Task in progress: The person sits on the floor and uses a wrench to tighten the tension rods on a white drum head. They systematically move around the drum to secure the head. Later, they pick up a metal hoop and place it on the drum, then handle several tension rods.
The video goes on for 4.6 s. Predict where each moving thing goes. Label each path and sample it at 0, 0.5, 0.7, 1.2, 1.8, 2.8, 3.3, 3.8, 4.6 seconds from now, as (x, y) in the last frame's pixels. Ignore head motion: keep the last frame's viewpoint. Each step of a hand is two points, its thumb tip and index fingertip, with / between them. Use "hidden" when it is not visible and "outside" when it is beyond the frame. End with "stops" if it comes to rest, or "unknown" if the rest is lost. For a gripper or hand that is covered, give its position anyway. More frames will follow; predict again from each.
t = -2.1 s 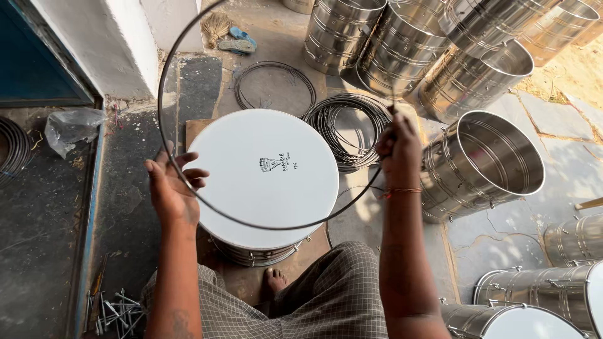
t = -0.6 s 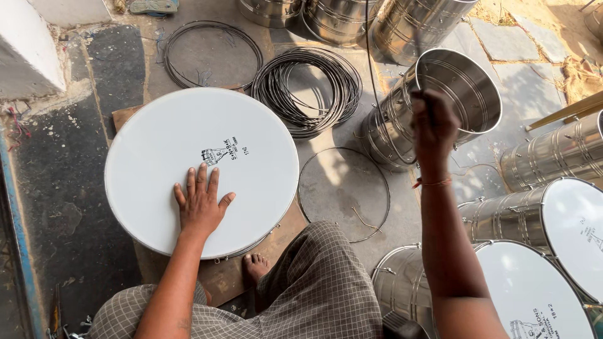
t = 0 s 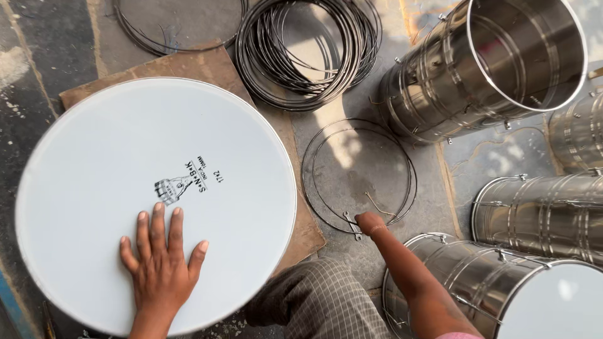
dark metal hoop: (363, 175) (375, 169) stops
dark metal hoop: hidden (306, 66) (308, 67) (310, 66) outside (209, 199) (207, 197) (206, 195) (212, 196)
left hand: (204, 247)/(177, 213) (202, 287)/(182, 266) (194, 290)/(181, 273) (185, 282)/(181, 268) (213, 258)/(184, 226) (103, 275)/(93, 273) (115, 269)/(103, 275) (116, 270)/(104, 274) (113, 266)/(106, 271)
right hand: (360, 223)/(357, 222) (306, 88)/(304, 85) (307, 94)/(306, 88) (314, 100)/(310, 96) outside (333, 163)/(331, 154) (323, 172)/(325, 155) (324, 175)/(328, 160) (324, 175)/(329, 162)

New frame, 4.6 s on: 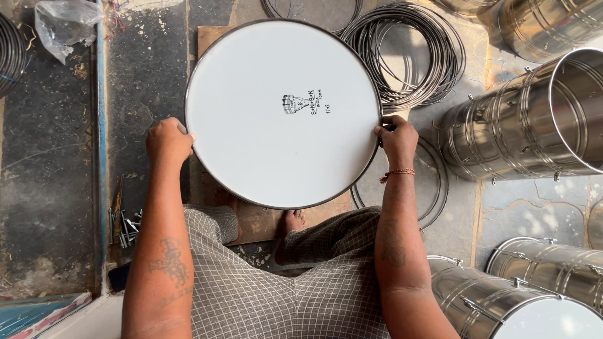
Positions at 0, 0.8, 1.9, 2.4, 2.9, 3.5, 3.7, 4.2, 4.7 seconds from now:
dark metal hoop: (284, 114) (284, 107) (297, 130) stops
bunch of silver tension rods: hidden hidden (144, 257) (140, 247) (94, 251) (200, 117) (278, 114) (293, 115) (292, 108)
left hand: (192, 136)/(186, 137) (190, 132)/(182, 128) (163, 248)/(141, 268) (154, 259)/(144, 259) (105, 252)/(78, 253) (195, 123)/(190, 98) (266, 107)/(265, 90) (297, 93)/(289, 95) (279, 85)/(282, 90)
right hand: (377, 129)/(384, 121) (374, 124)/(381, 116) (410, 148)/(401, 145) unknown

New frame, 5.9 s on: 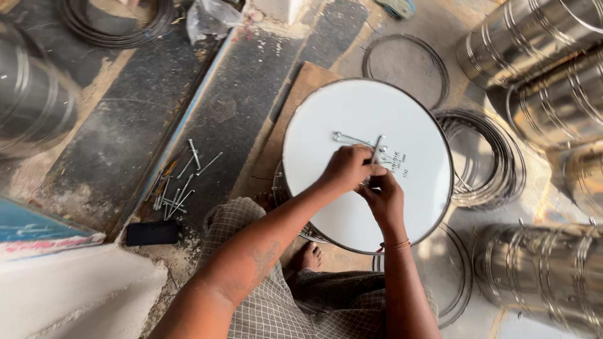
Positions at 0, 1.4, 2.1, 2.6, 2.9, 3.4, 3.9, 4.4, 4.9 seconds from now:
single silver tension rod: (376, 153) (359, 157) (361, 160) (357, 151) (349, 149) (375, 169) (471, 195) (431, 236) (431, 207)
left hand: (382, 170)/(370, 166) (380, 169)/(372, 165) (382, 169)/(370, 167) (379, 163)/(368, 162) (374, 160)/(363, 158) (391, 175)/(378, 171) (399, 200)/(394, 185) (282, 123)/(277, 112) (326, 130)/(324, 118)
right hand: (357, 184)/(368, 177) (350, 187)/(363, 181) (347, 192)/(363, 181) (361, 186)/(365, 182) (349, 188)/(367, 182) (402, 171)/(402, 165) (491, 198)/(494, 198) (443, 236)/(451, 241) (438, 211)/(445, 210)

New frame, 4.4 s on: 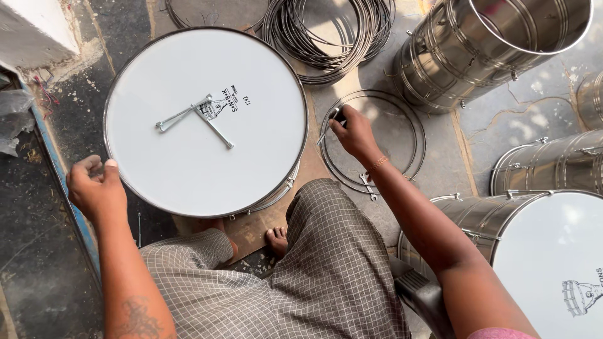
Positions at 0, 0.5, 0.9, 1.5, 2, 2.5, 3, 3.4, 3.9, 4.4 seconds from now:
single silver tension rod: (327, 128) (310, 105) (304, 109) (295, 113) (306, 121) (307, 116) (306, 117) hidden hidden hidden
left hand: (114, 164)/(99, 161) (146, 138)/(134, 130) (149, 136)/(137, 129) (206, 125)/(199, 114) (321, 94)/(312, 90) (324, 91)/(316, 93) (319, 95)/(314, 96) (317, 95)/(313, 96) stops
right hand: (330, 121)/(340, 119) (313, 105)/(317, 99) (306, 112)/(307, 105) (315, 127)/(313, 121) (303, 134)/(308, 131) (300, 128)/(306, 123) (302, 126)/(306, 112) (300, 128)/(303, 112) (302, 125)/(304, 116) (311, 115)/(325, 92)

